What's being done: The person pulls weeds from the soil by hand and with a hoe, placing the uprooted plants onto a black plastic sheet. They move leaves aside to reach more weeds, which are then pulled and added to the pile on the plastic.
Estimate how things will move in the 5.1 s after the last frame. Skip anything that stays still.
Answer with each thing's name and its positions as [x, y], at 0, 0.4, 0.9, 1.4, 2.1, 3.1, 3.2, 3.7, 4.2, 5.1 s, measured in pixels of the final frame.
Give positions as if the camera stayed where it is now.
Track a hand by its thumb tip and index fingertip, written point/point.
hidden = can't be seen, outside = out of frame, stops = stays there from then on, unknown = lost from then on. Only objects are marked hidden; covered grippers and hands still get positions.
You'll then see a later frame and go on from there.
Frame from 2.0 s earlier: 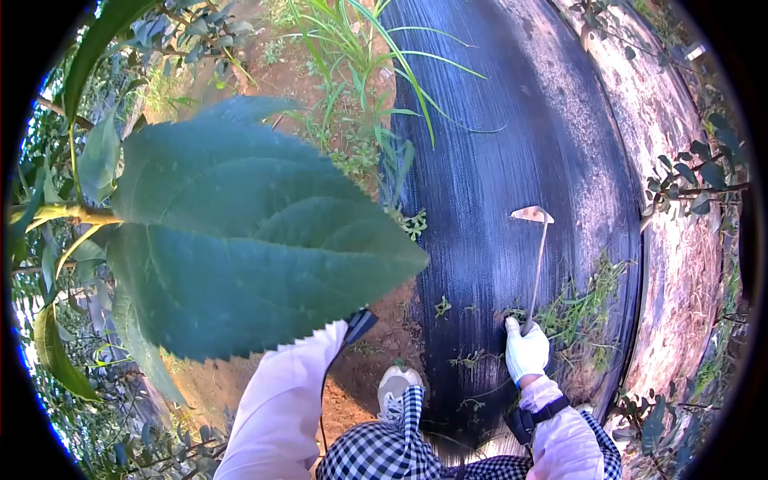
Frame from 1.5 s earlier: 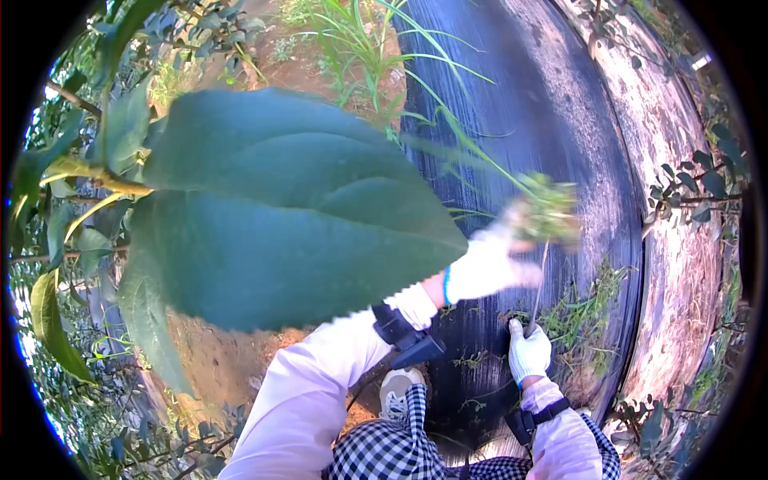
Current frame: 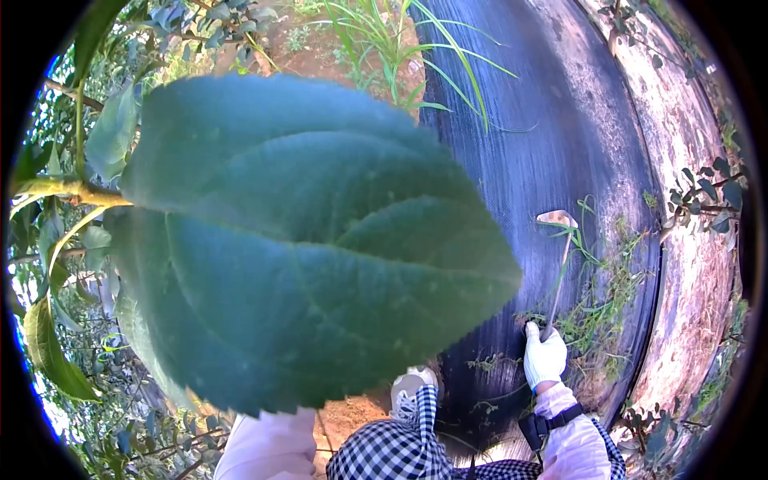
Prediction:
bunch of leafy weeds and grass: [393, 137] [393, 137] [393, 137] [393, 137] [393, 137] [364, 128] [393, 124] [402, 119] [501, 153] [576, 213]
left hand: [349, 250]/[348, 237] [350, 219]/[345, 203] [364, 219]/[365, 203] [369, 188]/[361, 172] [343, 159]/[342, 154] [371, 152]/[369, 149] [390, 158]/[383, 147] [396, 140]/[389, 123] [497, 182]/[496, 172] [310, 197]/[300, 190]

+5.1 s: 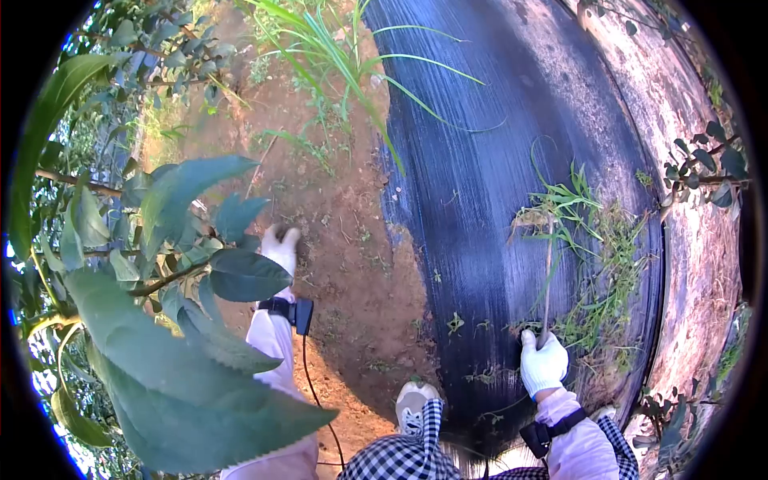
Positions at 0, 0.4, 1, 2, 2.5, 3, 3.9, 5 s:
small metal hand hoe: [548, 266] [549, 266] [548, 264] [687, 307] [627, 172] [607, 131] [607, 40] outside
left hand: [291, 229]/[281, 223] [304, 239]/[296, 231] [346, 227]/[343, 219] [365, 220]/[364, 209] [405, 266]/[390, 222] [394, 248]/[389, 241] [344, 162]/[336, 160] [231, 201]/[228, 212]
right hand: [528, 333]/[536, 347] [527, 333]/[536, 347] [527, 334]/[536, 349] [688, 334]/[697, 343] [664, 229]/[672, 242] [653, 172]/[659, 176] [643, 77]/[648, 107] outside

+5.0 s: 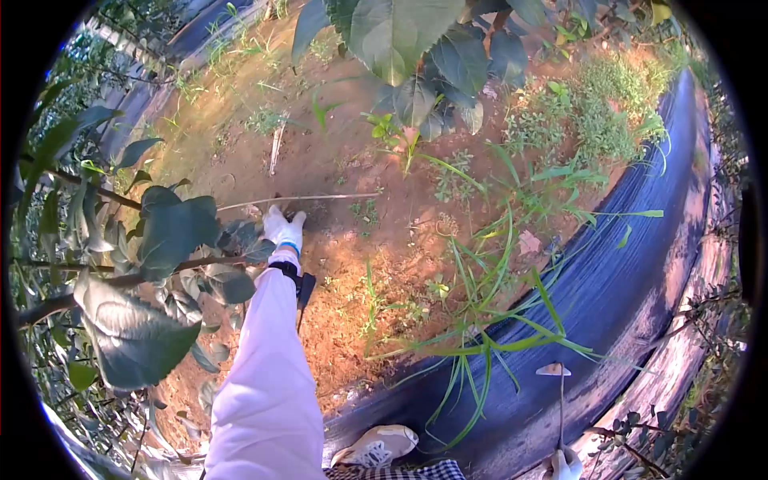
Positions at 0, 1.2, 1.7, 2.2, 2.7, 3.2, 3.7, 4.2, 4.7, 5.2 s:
small metal hand hoe: [562, 408] [577, 378] [575, 379] [575, 379] [566, 415] [543, 426] [565, 426] [553, 423] [552, 424] [517, 422]
bunch of long-bladed weeds: [398, 142] [410, 140] [436, 165] [428, 156] [314, 220] [388, 272] [444, 412] [464, 427] stops
handful of small green weeds: hidden hidden hidden hidden hidden [365, 215] [365, 215] [365, 215] [331, 201] [359, 205]
left hand: [293, 214]/[281, 213] [396, 150]/[389, 147] [431, 192]/[432, 169] [428, 188]/[428, 175] [324, 248]/[320, 240] [379, 309]/[384, 293] [423, 376]/[427, 362] [336, 231]/[330, 220] [345, 215]/[341, 206] [368, 225]/[356, 215]
right hand: [559, 453]/[556, 449] [570, 420]/[569, 417] [570, 422]/[566, 421] [568, 420]/[562, 419] [560, 460]/[557, 454] [548, 467]/[543, 462] [564, 467]/[560, 461] [559, 459]/[553, 457] [535, 469]/[534, 462] [503, 457]/[507, 448]

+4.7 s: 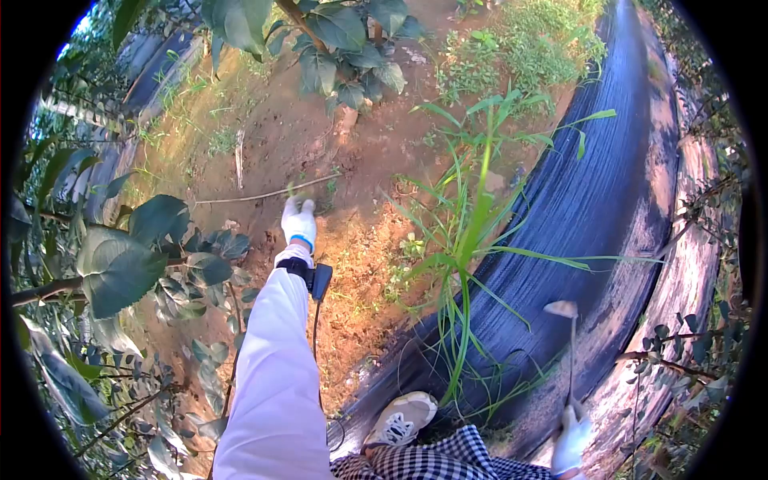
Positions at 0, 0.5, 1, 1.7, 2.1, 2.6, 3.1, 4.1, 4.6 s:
small metal hand hoe: [572, 354] [533, 359] [533, 359] [533, 359] [533, 359] [534, 362] [575, 363] [560, 371] [559, 375]
handful of small green weeds: [295, 194] [321, 190] [322, 186] [342, 203] [339, 254] [328, 263] [362, 235] [346, 280] [383, 286]
left hand: [312, 203]/[306, 197] [334, 206]/[322, 201] [324, 200]/[312, 194] [348, 223]/[348, 210] [342, 257]/[335, 246] [335, 268]/[325, 258] [365, 255]/[365, 241] [354, 299]/[352, 288] [384, 302]/[380, 290]
right hand: [568, 407]/[566, 399] [525, 397]/[529, 388] outside/[424, 439] outside/[449, 438] [512, 399]/[522, 402] [494, 389]/[500, 393] [563, 417]/[563, 409] [579, 408]/[579, 405] [577, 409]/[578, 406]

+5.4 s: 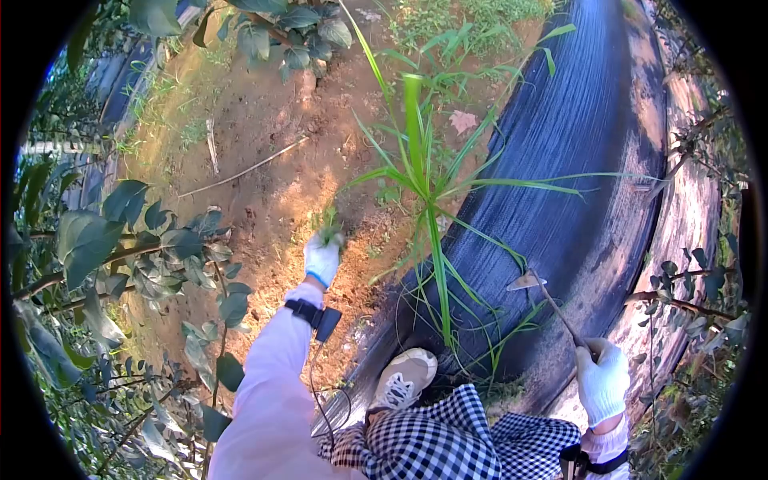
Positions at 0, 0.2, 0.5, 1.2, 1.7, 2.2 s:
handful of small green weeds: [328, 226] [374, 240] [368, 193] [410, 200] [371, 210] [392, 212]
left hand: [343, 237]/[347, 229] [367, 248]/[370, 242] [373, 211]/[367, 199] [422, 220]/[422, 205] [375, 235]/[371, 216] [397, 225]/[399, 210]

